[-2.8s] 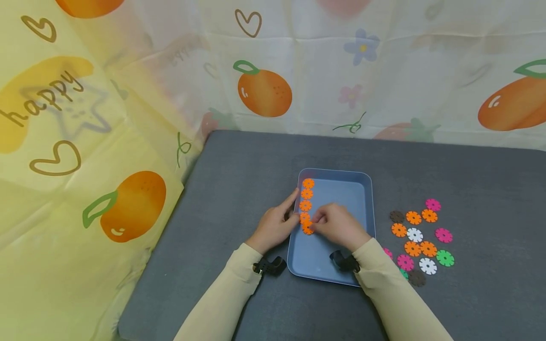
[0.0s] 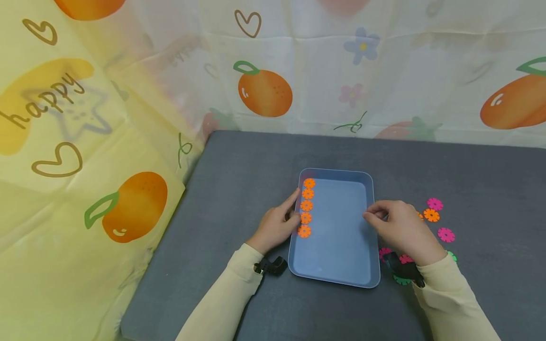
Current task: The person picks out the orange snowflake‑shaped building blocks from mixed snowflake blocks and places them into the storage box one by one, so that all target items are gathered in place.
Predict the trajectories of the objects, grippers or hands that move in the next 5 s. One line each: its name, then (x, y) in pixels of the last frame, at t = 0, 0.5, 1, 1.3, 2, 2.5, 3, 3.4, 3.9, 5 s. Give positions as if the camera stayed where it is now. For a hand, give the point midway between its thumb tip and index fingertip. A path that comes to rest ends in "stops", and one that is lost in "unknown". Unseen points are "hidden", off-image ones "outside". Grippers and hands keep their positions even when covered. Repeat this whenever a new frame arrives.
orange snowflake block: hidden hidden (399, 229) (400, 229) (392, 226) (377, 214) (348, 218) (326, 225) (310, 238) (303, 247)
right hand: (358, 216) (385, 224) (395, 230) (395, 231) (391, 224) (375, 212) (348, 217) (326, 224) (310, 236) (308, 245)

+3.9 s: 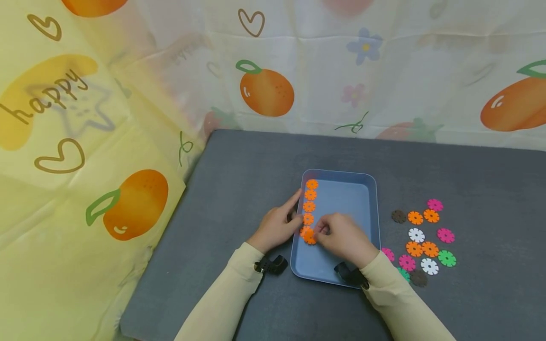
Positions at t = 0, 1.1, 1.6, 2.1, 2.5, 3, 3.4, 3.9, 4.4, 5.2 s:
orange snowflake block: (311, 238) (304, 247) stops
right hand: (311, 235) (309, 244) (311, 245) (318, 237) (336, 229) (368, 220) (390, 217) (405, 217) (409, 220) (405, 215)

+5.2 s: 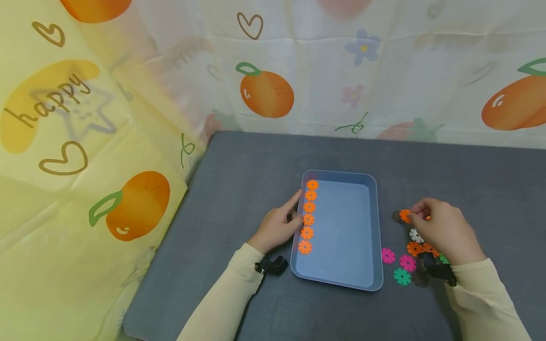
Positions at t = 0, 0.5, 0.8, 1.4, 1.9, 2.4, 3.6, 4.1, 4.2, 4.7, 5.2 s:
orange snowflake block: (406, 216) (380, 216) (360, 221) (324, 238) (309, 250) (304, 260) stops
right hand: (405, 215) (379, 216) (358, 222) (324, 237) (308, 247) (308, 255) (308, 253) (325, 246) (331, 244) (367, 233) (400, 239)

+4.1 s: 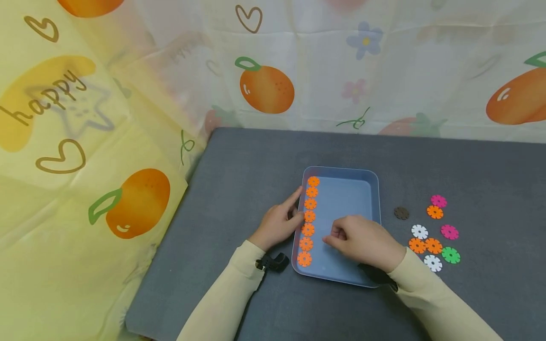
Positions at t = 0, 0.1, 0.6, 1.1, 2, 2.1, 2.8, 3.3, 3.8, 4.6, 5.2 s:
orange snowflake block: (416, 245) (416, 245) (416, 245) (416, 245) (417, 245) (416, 245) (396, 216) (373, 194) (348, 182) (329, 182) (325, 182)
right hand: (326, 243) (332, 241) (368, 230) (402, 236) (409, 249) (410, 248) (393, 214) (371, 193) (345, 184) (329, 185) (327, 187)

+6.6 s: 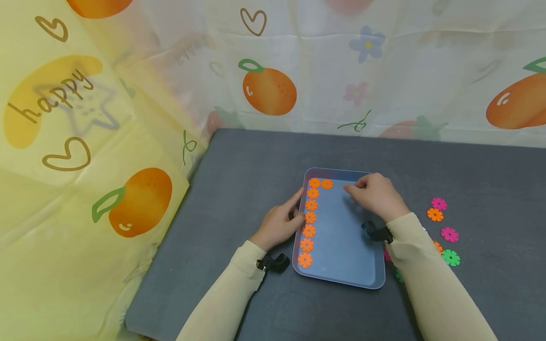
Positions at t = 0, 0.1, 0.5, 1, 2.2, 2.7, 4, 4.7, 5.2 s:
orange snowflake block: (435, 215) (435, 215) hidden hidden (426, 213) (413, 205) (355, 182) (329, 189) (326, 194)
right hand: (342, 192) (348, 191) (376, 194) (414, 203) (424, 216) (413, 205) (354, 183) (329, 189) (331, 196)

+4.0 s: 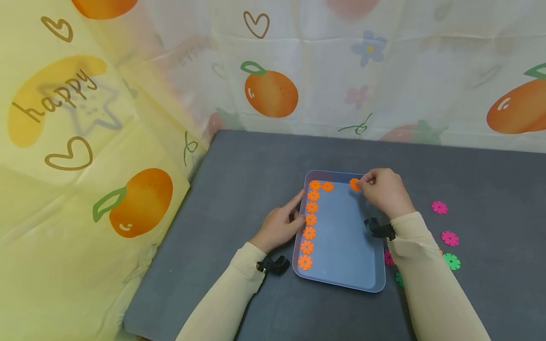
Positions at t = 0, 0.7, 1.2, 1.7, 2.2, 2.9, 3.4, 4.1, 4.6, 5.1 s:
orange snowflake block: (356, 185) (330, 191) (326, 196) stops
orange snowflake block: (441, 252) (441, 252) (441, 252) (441, 252) (441, 252) (441, 252) (441, 252) (441, 252) (432, 251) (421, 252)
right hand: (355, 185) (329, 191) (332, 199) (332, 199) (332, 198) (343, 204) (369, 213) (413, 233) (427, 248) (420, 250)

